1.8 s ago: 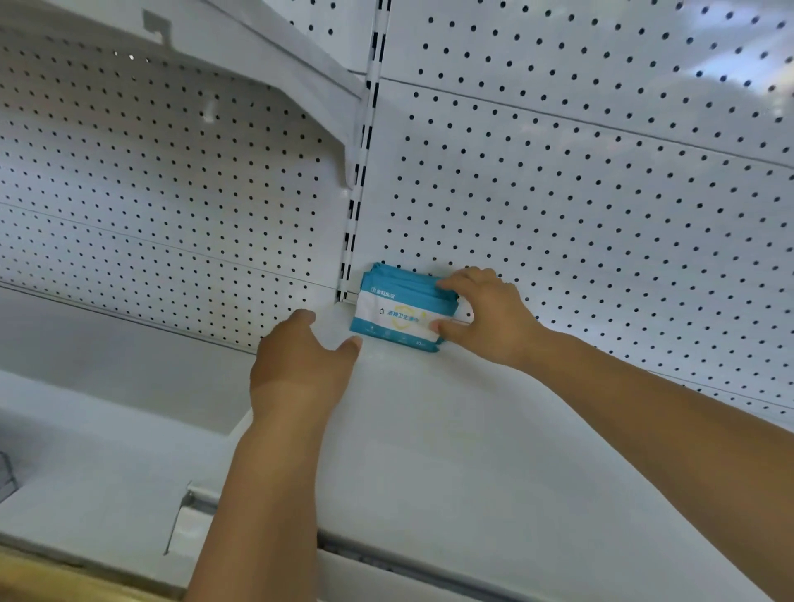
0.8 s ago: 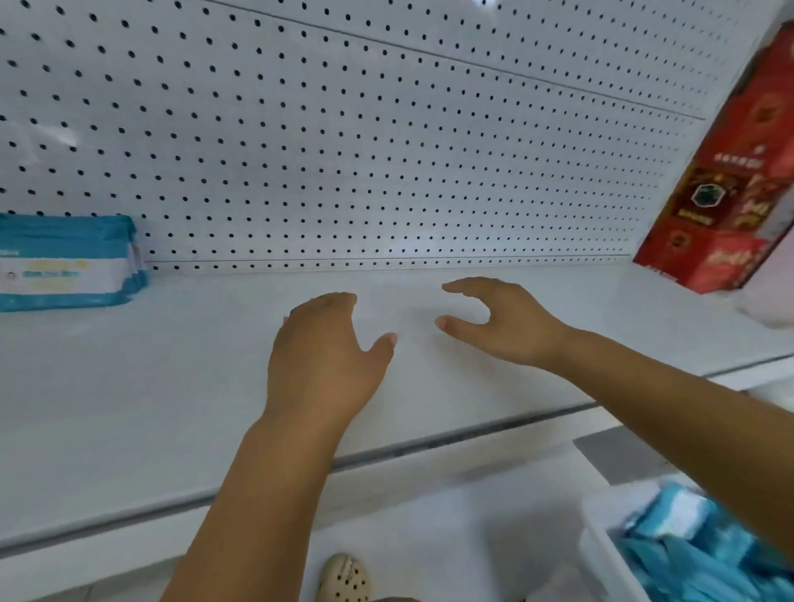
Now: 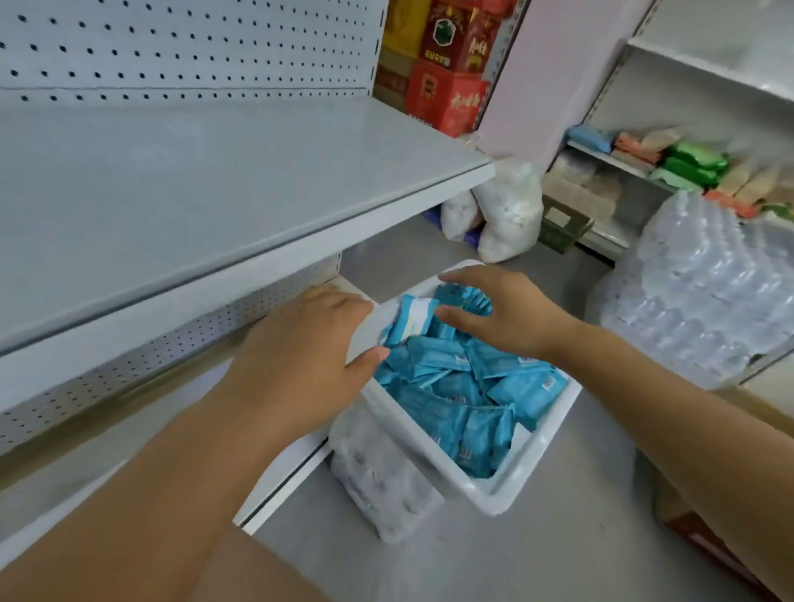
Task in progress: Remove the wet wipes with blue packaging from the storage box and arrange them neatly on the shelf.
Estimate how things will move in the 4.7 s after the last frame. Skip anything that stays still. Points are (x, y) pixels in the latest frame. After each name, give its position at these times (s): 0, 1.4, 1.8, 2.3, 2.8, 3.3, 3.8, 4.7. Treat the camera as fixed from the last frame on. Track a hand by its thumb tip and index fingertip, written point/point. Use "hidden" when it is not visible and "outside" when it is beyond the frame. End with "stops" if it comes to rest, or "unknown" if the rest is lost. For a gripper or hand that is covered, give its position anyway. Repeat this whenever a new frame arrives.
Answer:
blue wet wipes pack: hidden hidden (413, 339) outside outside outside outside outside
blue wet wipes pack: hidden (459, 381) (404, 274) outside outside outside outside outside
left hand: (388, 337)/(373, 292) (414, 377)/(400, 360) (381, 258)/(380, 283) outside unknown
right hand: (439, 312)/(441, 279) (480, 370)/(489, 375) (442, 285)/(435, 295) outside outside outside outside outside

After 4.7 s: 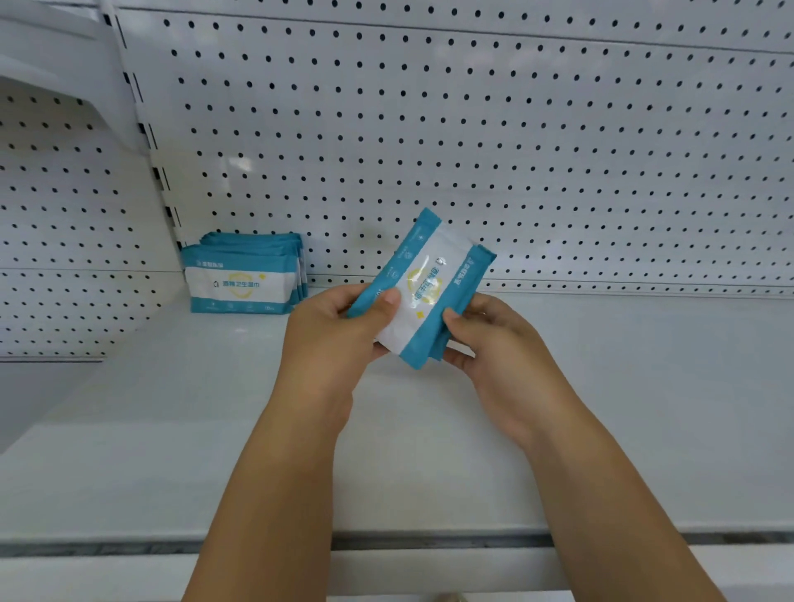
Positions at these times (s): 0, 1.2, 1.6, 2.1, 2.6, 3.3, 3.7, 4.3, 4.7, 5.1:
blue wet wipes pack: (418, 288) (326, 319) (328, 330) (305, 297) (381, 321) (349, 308) (318, 330) hidden hidden hidden
blue wet wipes pack: (463, 292) (419, 318) (395, 346) (415, 332) (432, 309) (377, 317) (328, 342) (181, 305) (191, 297) (179, 296)
left hand: (392, 292)/(389, 287) (294, 279)/(304, 286) (314, 286)/(336, 290) (239, 290)/(258, 283) (360, 310)/(371, 300) (365, 288)/(359, 284) (307, 279)/(303, 281) (166, 341)/(144, 347) (169, 336)/(150, 352) (161, 328)/(146, 354)
right hand: (447, 310)/(441, 299) (443, 293)/(462, 277) (417, 312)/(432, 311) (455, 296)/(458, 305) (460, 296)/(456, 308) (417, 294)/(430, 301) (370, 325)/(379, 305) (230, 292)/(233, 265) (232, 313)/(241, 263) (223, 309)/(256, 251)

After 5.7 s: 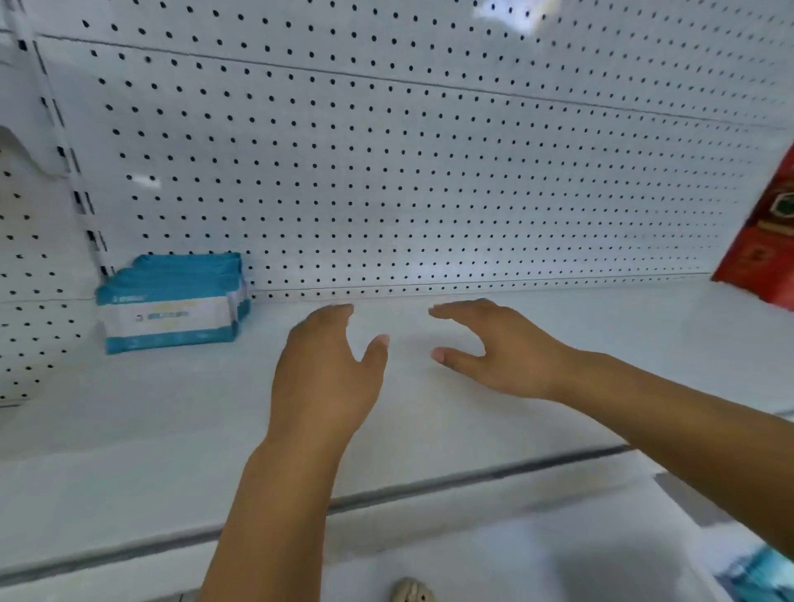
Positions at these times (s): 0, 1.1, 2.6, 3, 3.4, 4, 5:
blue wet wipes pack: hidden hidden outside (676, 382) (521, 300) (327, 290) (342, 316)
blue wet wipes pack: hidden outside outside outside (669, 334) (378, 257) (370, 286)
left hand: (382, 327)/(345, 293) outside/(745, 562) (784, 492)/(788, 504) (675, 392)/(668, 395) (520, 314)/(502, 294) (324, 266)/(330, 265) (349, 278)/(354, 280)
right hand: (436, 349)/(430, 304) outside outside outside/(758, 410) (638, 313)/(611, 315) (381, 249)/(385, 253) (386, 265)/(373, 276)

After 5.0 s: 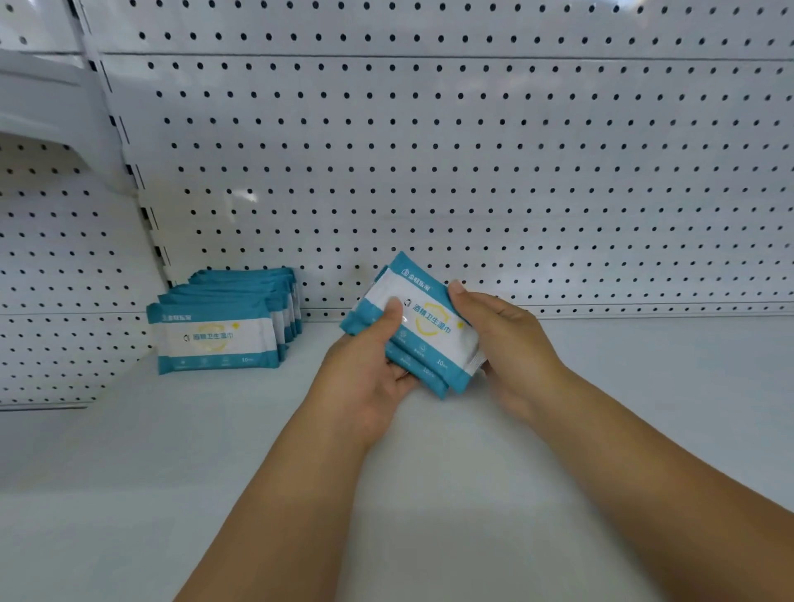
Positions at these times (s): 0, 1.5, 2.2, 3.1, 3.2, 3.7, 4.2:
blue wet wipes pack: (424, 320) (332, 301) stops
left hand: (404, 302)/(412, 304) (286, 363)/(260, 358) (289, 362)/(263, 359) (641, 484)/(593, 403) outside/(729, 457) outside outside
right hand: (452, 287)/(435, 299) (350, 294)/(365, 262) (370, 309)/(390, 291) (777, 504)/(752, 395) outside unknown

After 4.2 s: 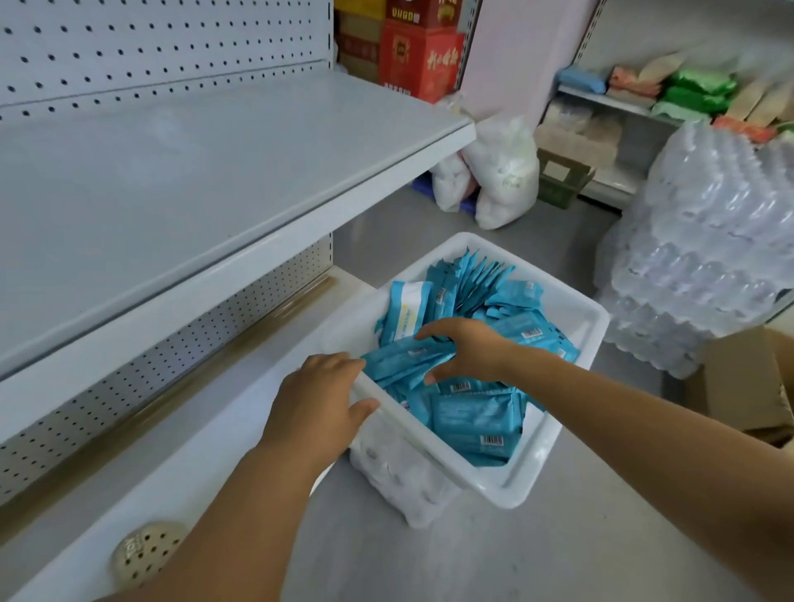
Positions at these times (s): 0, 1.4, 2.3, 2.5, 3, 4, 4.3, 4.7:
blue wet wipes pack: (407, 361) (352, 298) outside hidden hidden hidden outside hidden
blue wet wipes pack: hidden (380, 259) outside outside outside outside outside outside
left hand: (378, 390)/(364, 351) (319, 293)/(318, 287) outside unknown
right hand: (425, 379)/(418, 338) (407, 266)/(387, 302) outside outside outside outside outside outside

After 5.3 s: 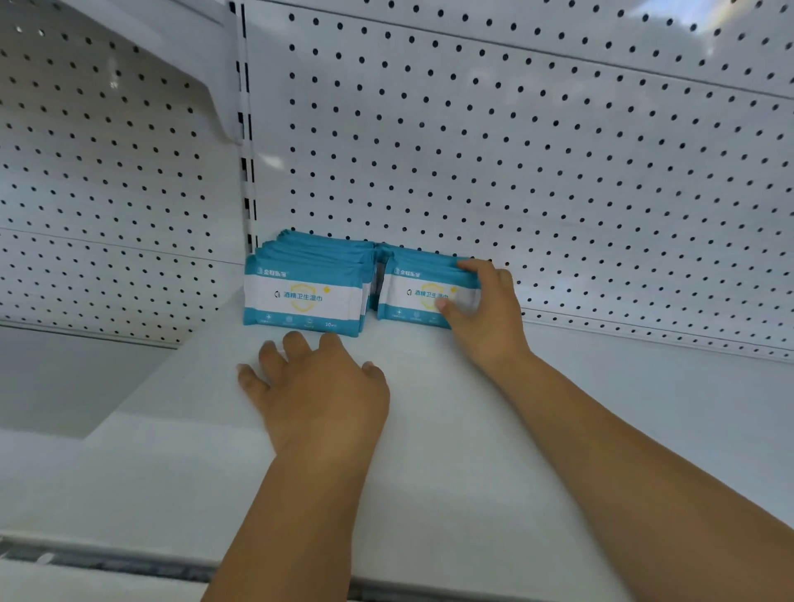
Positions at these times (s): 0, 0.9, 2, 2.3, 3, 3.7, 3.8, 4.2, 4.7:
left hand: (361, 357)/(325, 337) (361, 362)/(326, 344) outside outside outside outside outside outside outside
right hand: (441, 299)/(459, 265) (447, 292)/(467, 262) outside outside outside outside outside outside unknown

